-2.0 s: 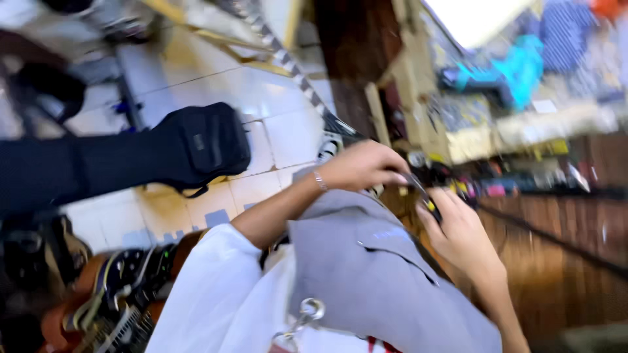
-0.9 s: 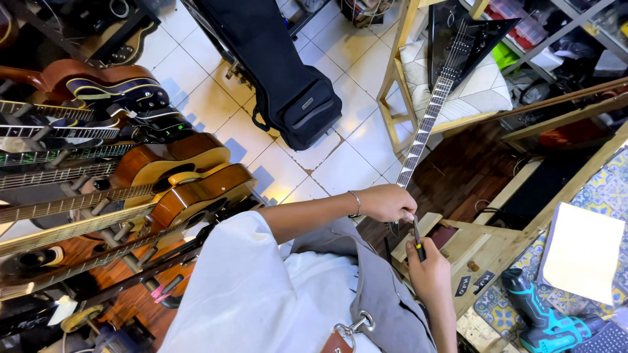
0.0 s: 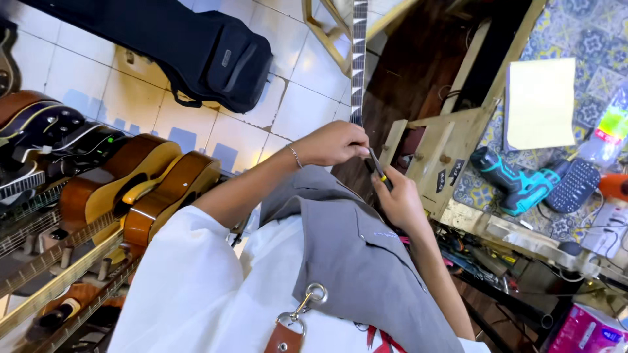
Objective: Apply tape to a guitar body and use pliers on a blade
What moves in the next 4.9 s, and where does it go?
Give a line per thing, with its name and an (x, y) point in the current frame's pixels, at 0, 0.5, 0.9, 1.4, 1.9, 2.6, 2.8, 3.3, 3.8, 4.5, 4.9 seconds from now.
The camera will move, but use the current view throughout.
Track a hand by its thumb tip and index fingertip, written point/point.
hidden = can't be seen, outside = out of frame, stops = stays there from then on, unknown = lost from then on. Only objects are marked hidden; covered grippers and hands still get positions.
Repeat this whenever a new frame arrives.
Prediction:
black and yellow pliers: (381, 174) (374, 182) (380, 183) (425, 175) (444, 177) (435, 202) (431, 199) (424, 200) (422, 200) (444, 186) (438, 192)
long flat metal blade: (365, 150) (364, 160) (372, 157) (410, 147) (414, 165) (428, 174) (427, 173) (422, 177) (424, 177) (426, 166) (421, 174)
left hand: (370, 154)/(363, 158) (364, 158)/(359, 168) (370, 160)/(365, 164) (403, 144)/(404, 142) (423, 172)/(436, 139) (425, 177)/(422, 180) (424, 177)/(424, 178) (421, 179)/(420, 181) (423, 180)/(423, 181) (436, 184)/(429, 183) (442, 172)/(432, 189)
right hand: (374, 181)/(380, 186) (366, 187)/(366, 195) (371, 189)/(375, 193) (411, 172)/(408, 170) (424, 175)/(431, 170) (428, 200)/(424, 192) (424, 203)/(426, 183) (418, 202)/(424, 184) (415, 208)/(412, 193) (429, 198)/(425, 188) (424, 203)/(421, 196)

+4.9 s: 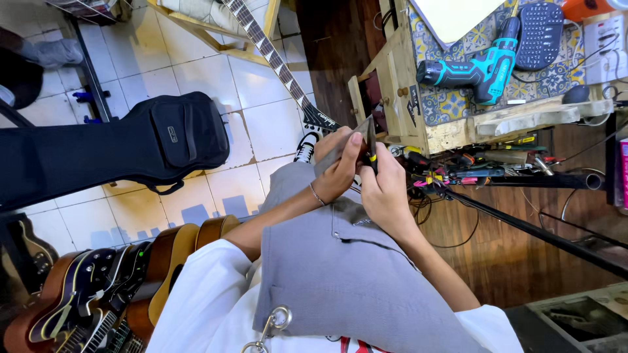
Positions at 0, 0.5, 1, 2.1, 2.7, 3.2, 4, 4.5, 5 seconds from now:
black and yellow pliers: (372, 149) (373, 151) (385, 154) (398, 136) (404, 149) (403, 153) (412, 172) (418, 180) (441, 201)
long flat metal blade: (341, 147) (340, 151) (356, 146) (360, 138) (364, 131) (378, 129) (396, 150) (400, 161) (401, 151)
left hand: (356, 134)/(362, 153) (359, 130)/(361, 155) (375, 126)/(374, 154) (382, 122)/(379, 144) (383, 110)/(388, 133) (405, 114)/(401, 130) (424, 136)/(415, 150) (429, 151)/(419, 159) (427, 140)/(419, 153)
right hand: (367, 166)/(360, 163) (370, 168)/(362, 165) (375, 161)/(370, 165) (386, 142)/(384, 154) (393, 154)/(386, 163) (397, 161)/(394, 162) (406, 180)/(403, 177) (412, 196)/(411, 178) (442, 207)/(432, 195)

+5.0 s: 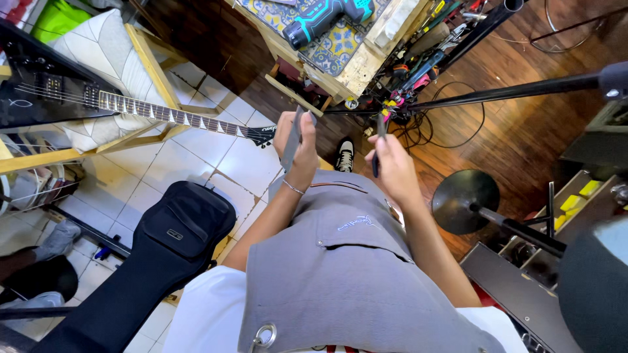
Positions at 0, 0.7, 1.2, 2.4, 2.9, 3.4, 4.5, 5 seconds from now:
black and yellow pliers: (380, 139) (398, 81) hidden hidden hidden hidden hidden hidden
long flat metal blade: (292, 140) (259, 163) (289, 151) outside outside outside hidden hidden
left hand: (303, 116)/(312, 128) (265, 140)/(275, 155) (305, 131)/(311, 145) outside outside outside outside outside
right hand: (383, 145)/(370, 140) (391, 83)/(394, 78) (392, 97)/(394, 92) outside outside outside outside outside

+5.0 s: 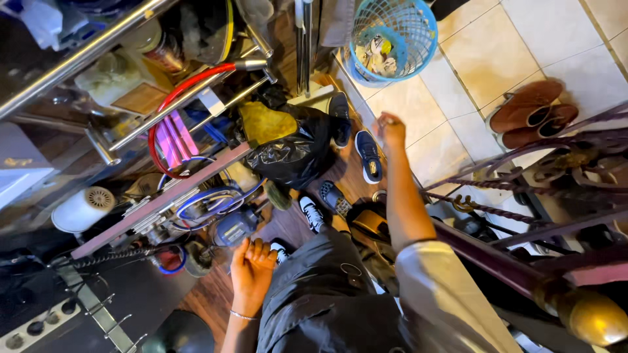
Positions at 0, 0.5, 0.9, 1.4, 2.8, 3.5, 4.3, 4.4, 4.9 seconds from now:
long flat metal blade: hidden (226, 261) outside outside outside outside outside outside outside
left hand: (245, 239)/(246, 258) (233, 236)/(247, 251) outside outside outside outside outside outside outside
right hand: (380, 119)/(382, 113) (254, 233)/(248, 230) (170, 352)/(175, 350) outside outside outside outside outside outside

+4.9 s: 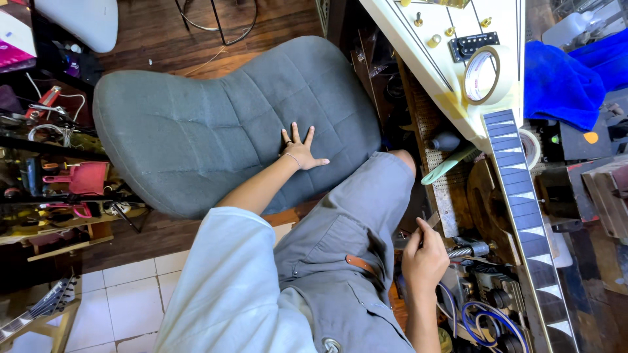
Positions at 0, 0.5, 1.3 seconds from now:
long flat metal blade: (432, 221) (436, 216) (454, 220)
grey padded swivel chair: (240, 127) (252, 89) (261, 99)
left hand: (328, 161)/(311, 126) (311, 154)/(308, 128) (307, 155)/(304, 157)
right hand: (422, 232)/(419, 219) (426, 231)/(421, 219) (443, 229)/(441, 216)

